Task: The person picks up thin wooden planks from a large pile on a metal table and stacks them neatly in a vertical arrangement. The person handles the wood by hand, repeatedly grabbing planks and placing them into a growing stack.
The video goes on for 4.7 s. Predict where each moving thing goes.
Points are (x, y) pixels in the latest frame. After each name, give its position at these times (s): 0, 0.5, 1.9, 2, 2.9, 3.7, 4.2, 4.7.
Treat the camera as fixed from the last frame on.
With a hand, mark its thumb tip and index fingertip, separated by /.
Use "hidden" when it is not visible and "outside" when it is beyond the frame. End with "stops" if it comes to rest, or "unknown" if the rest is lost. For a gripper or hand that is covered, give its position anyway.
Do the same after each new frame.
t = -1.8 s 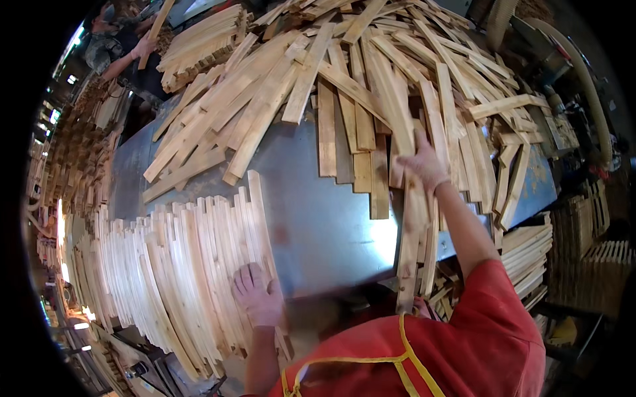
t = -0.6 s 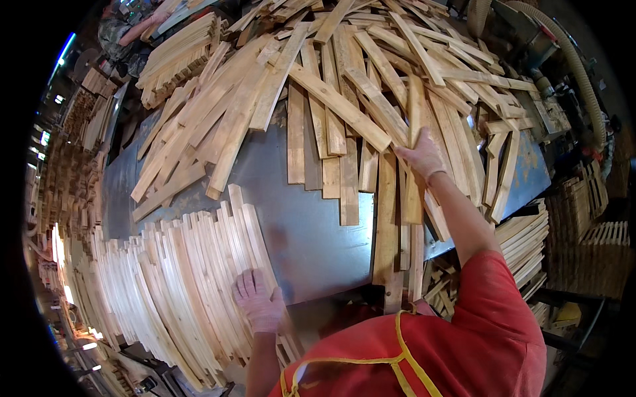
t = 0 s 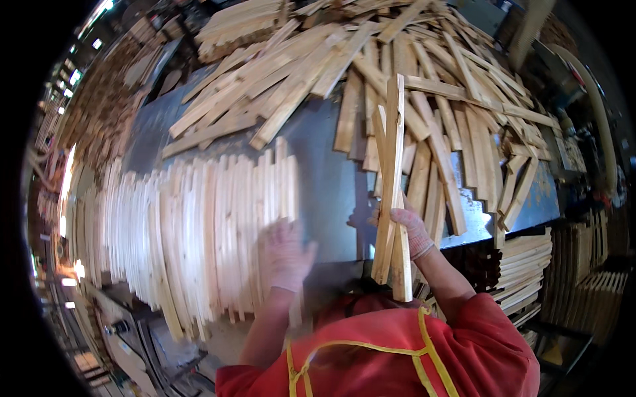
small bunch of wooden planks: (394, 189) (336, 224) hidden hidden hidden hidden hidden hidden
thin wooden plank: hidden hidden (431, 165) (435, 164) (348, 182) (311, 240) hidden hidden
thin wooden plank: hidden hidden (413, 210) (413, 210) (413, 210) (427, 205) (321, 231) (316, 217)
left hand: (313, 246)/(296, 220) (288, 279)/(279, 258) (172, 289)/(148, 275) (203, 268)/(177, 253) (296, 253)/(274, 232) (322, 255)/(303, 228) (330, 246)/(316, 221) (322, 254)/(314, 229)
right hand: (393, 212)/(384, 188) (330, 235)/(336, 223) (410, 170)/(422, 151) (433, 176)/(440, 151) (345, 202)/(348, 179) (420, 214)/(432, 195) (343, 272)/(337, 266) (327, 142)/(329, 140)

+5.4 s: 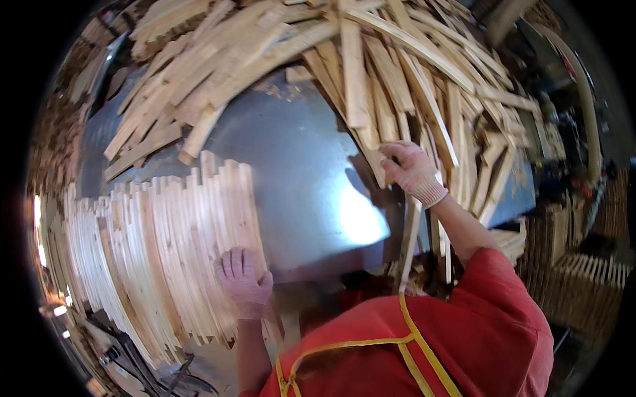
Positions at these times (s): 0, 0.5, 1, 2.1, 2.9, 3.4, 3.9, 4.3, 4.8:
thin wooden plank: (410, 233) (422, 230) (265, 245) hidden hidden hidden hidden hidden hidden
thin wooden plank: hidden hidden hidden (299, 222) (277, 252) (277, 252) hidden hidden hidden
pair of wooden planks: hidden hidden hidden (300, 77) (310, 111) (291, 84) (323, 144) (296, 258) hidden
bundle of wooden planks: hidden hidden hidden hidden hidden hidden (253, 255) (276, 273) (289, 254)
left hand: (264, 275)/(249, 252) (266, 267)/(246, 244) (276, 261)/(255, 237) (276, 260)/(253, 235) (286, 269)/(274, 246) (285, 268)/(275, 245) (287, 267)/(274, 245) (262, 301)/(237, 297) (313, 323)/(319, 317)
right hand: (384, 163)/(383, 149) (414, 258)/(413, 248) (284, 278)/(285, 266) (302, 261)/(310, 228) (349, 105)/(345, 93) (331, 71)/(308, 55) (350, 156)/(341, 136) (303, 267)/(310, 246) (303, 217)/(308, 193)

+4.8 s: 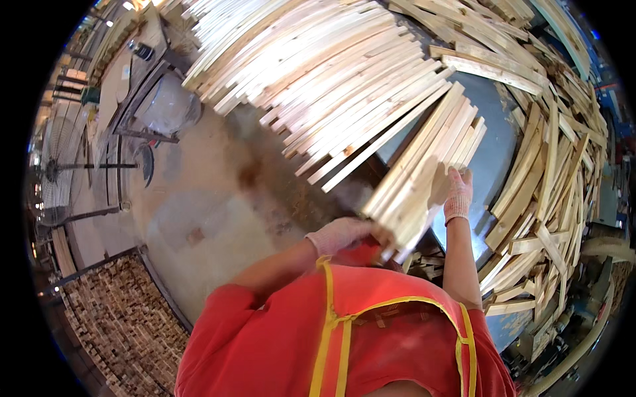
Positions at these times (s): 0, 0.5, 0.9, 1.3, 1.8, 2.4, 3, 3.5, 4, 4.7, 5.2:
bundle of wooden planks: (425, 171) (443, 167) (569, 112) (457, 189) (429, 166) (419, 120) (376, 103) stops
yellowish wooden plank: hidden hidden hidden hidden hidden hidden (363, 86) (416, 35) (340, 49) hidden hidden
left hand: (363, 227)/(365, 230) (440, 163)/(415, 141) (545, 120)/(530, 61) (439, 154)/(447, 121) (411, 152)/(404, 143) (410, 104)/(399, 76) (327, 73)/(320, 50) (399, 35)/(389, 27) (344, 61)/(348, 58) (331, 85)/(336, 54) (490, 206)/(483, 191)
right hand: (448, 168)/(458, 164) (457, 170)/(459, 167) (571, 151)/(581, 139) (487, 194)/(491, 183) (447, 194)/(453, 184) (426, 134)/(423, 138) (401, 59)/(402, 60) (472, 36)/(467, 31) (337, 91)/(340, 76) (510, 229)/(531, 230) (488, 290)/(491, 275)

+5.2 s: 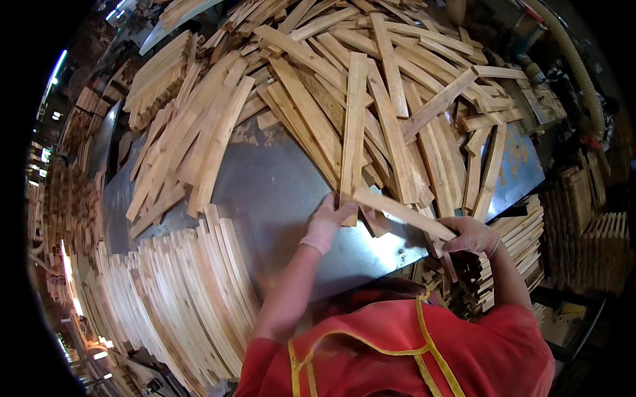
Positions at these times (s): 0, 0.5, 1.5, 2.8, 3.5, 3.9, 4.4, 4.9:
flat pale wooden plank: (353, 137) (266, 238) hidden hidden hidden hidden hidden hidden
thin wooden plank: (407, 214) (332, 227) hidden hidden hidden hidden hidden hidden
tan wooden plank: hidden hidden hidden hidden (278, 269) (226, 323) hidden hidden
few wooden planks: hidden hidden hidden hidden hidden hidden (266, 196) (317, 188)
left hand: (352, 208)/(339, 200) (300, 304)/(293, 298) (333, 235)/(305, 206) (183, 344)/(182, 343) (231, 329)/(207, 316) (222, 328)/(217, 315) (188, 362)/(172, 359) (276, 294)/(254, 276)
right hand: (441, 248)/(433, 222) (328, 225)/(327, 228) (370, 198)/(380, 166) (272, 261)/(247, 239) (278, 269)/(275, 262) (244, 313)/(225, 306) (284, 248)/(271, 234) (313, 214)/(320, 204)

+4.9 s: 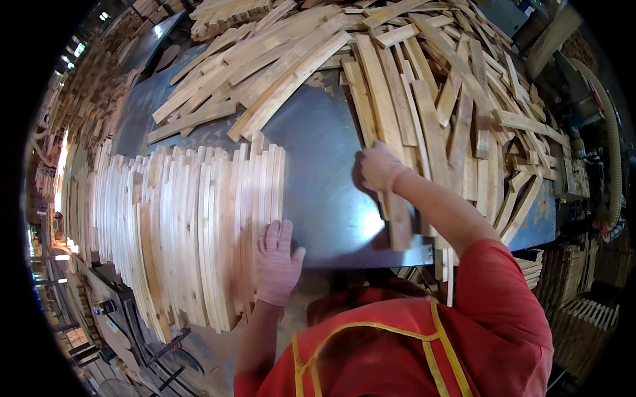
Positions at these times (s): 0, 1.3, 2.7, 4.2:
few wooden planks: (380, 159) (308, 221) (305, 209) hidden
flat tan wooden plank: hidden (399, 222) (399, 222) (328, 214)
thin wooden plank: hidden hidden (437, 175) (413, 154)
left hand: (300, 249)/(285, 222) (315, 246)/(290, 233) (308, 255)/(288, 235) (348, 258)/(341, 236)
right hand: (364, 182)/(373, 176) (323, 291)/(325, 264) (425, 184)/(432, 159) (407, 132)/(406, 107)

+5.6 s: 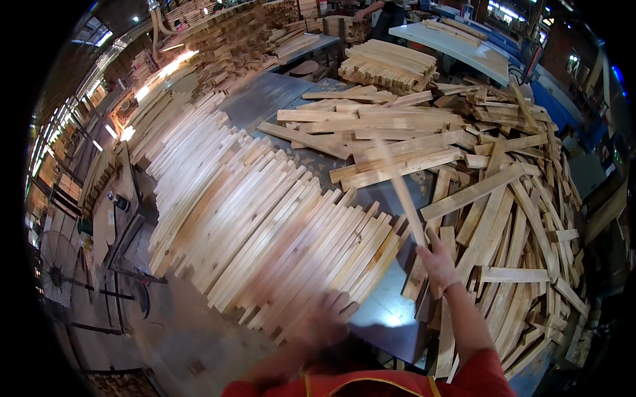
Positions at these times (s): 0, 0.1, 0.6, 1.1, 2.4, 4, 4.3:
thin wooden plank: (411, 216) (424, 243) (377, 297) hidden hidden hidden hidden
wide bundle of wooden planks: hidden hidden (335, 285) (354, 287) (424, 185) (349, 279) (349, 280)
left hand: (347, 320)/(355, 306) (350, 322)/(358, 304) (283, 329)/(268, 310) (289, 343)/(302, 349) (329, 269)/(298, 189) (284, 330)/(284, 323) (292, 307)/(287, 286)
right hand: (415, 249)/(426, 230) (413, 278)/(425, 262) (375, 307)/(388, 295) (393, 299)/(411, 287) (452, 279)/(482, 247) (379, 311)/(394, 296) (384, 302)/(391, 306)

